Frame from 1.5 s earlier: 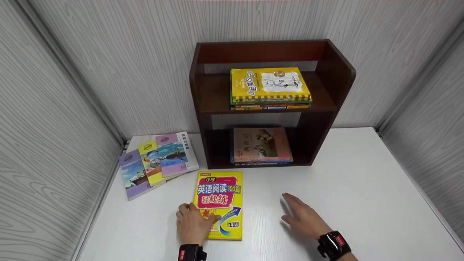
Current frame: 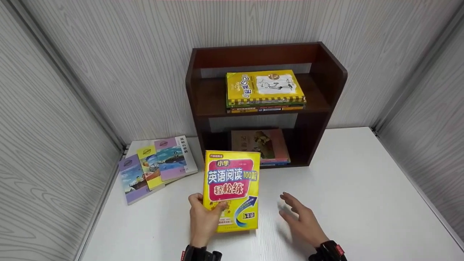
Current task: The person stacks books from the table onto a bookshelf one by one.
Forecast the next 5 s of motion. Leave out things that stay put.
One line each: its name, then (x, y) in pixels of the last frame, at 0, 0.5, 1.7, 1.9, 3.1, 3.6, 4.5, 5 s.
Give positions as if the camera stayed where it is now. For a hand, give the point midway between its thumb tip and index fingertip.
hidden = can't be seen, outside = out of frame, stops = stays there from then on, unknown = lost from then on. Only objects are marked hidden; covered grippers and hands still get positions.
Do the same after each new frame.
yellow English reading workbook: (231, 191) (254, 188) (262, 192) (263, 197) (265, 179) (266, 177) (274, 153) (272, 128)
left hand: (213, 194) (236, 192) (224, 175) (234, 184) (232, 182) (226, 174) (232, 158) (232, 138)
right hand: (278, 197) (272, 194) (287, 197) (288, 195) (299, 178) (288, 186) (300, 165) (301, 140)

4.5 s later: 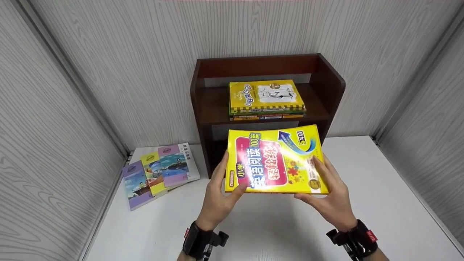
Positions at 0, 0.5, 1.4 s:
yellow English reading workbook: (275, 159) (273, 135) (267, 102)
left hand: (235, 163) (235, 144) (235, 109)
right hand: (300, 171) (301, 146) (291, 106)

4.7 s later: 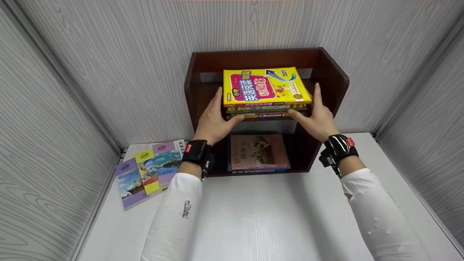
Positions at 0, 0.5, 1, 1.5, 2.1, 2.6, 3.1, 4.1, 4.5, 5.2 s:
purple and white book with whale picture: (170, 162) (170, 162) (170, 162) (170, 162) (170, 162) (173, 161) (173, 162) (169, 168) (176, 186) (213, 199)
left hand: (229, 98) (226, 116) (213, 160) (171, 171) (160, 171) (160, 172) (163, 172) (160, 178) (171, 198) (205, 212)
right hand: (300, 93) (305, 108) (291, 154) (292, 198) (298, 212) (298, 213) (300, 211) (299, 211) (299, 210) (275, 206)

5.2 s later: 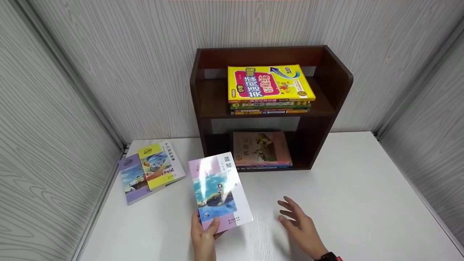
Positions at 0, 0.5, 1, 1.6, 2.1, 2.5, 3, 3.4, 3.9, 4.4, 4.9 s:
purple and white book with whale picture: (219, 192) (247, 196) (255, 197) (259, 204) (261, 217) (260, 209) (256, 204) (260, 198) (264, 179) (265, 163) (263, 157)
left hand: (208, 207) (234, 210) (242, 211) (221, 191) (231, 199) (228, 197) (226, 200) (226, 194) (238, 180) (240, 165) (239, 160)
right hand: (277, 202) (264, 204) (270, 202) (280, 200) (283, 196) (288, 190) (284, 198) (282, 198) (286, 181) (285, 164) (281, 160)

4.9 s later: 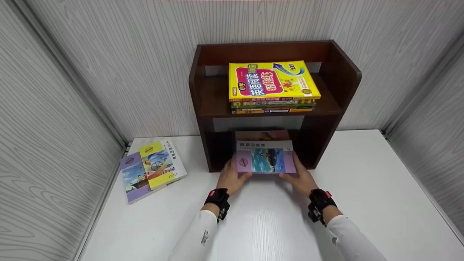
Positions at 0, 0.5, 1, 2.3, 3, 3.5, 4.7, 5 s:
purple and white book with whale picture: (266, 157) (265, 153) (264, 149) stops
left hand: (241, 159) (238, 158) (238, 155) (237, 157) (236, 158) (238, 158) (219, 165) (191, 167)
right hand: (284, 159) (283, 157) (286, 153) (286, 152) (286, 153) (285, 153) (294, 164) (293, 173)

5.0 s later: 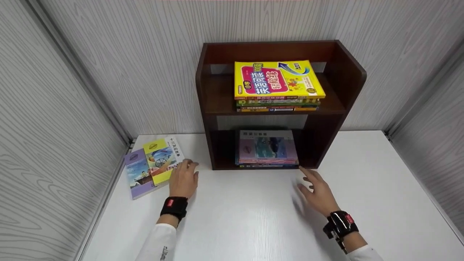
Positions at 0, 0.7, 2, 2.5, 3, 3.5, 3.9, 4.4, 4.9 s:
yellow and white illustrated paperback: (165, 159) (167, 157) (176, 166) (188, 179) (246, 189) (272, 199) (272, 198) (272, 197) (263, 209)
left hand: (195, 164) (171, 167) (171, 180) (187, 198) (236, 204) (262, 212) (266, 215) (259, 208) (243, 191)
right hand: (296, 172) (289, 189) (284, 192) (273, 194) (266, 193) (277, 188) (274, 195) (280, 193) (272, 206)

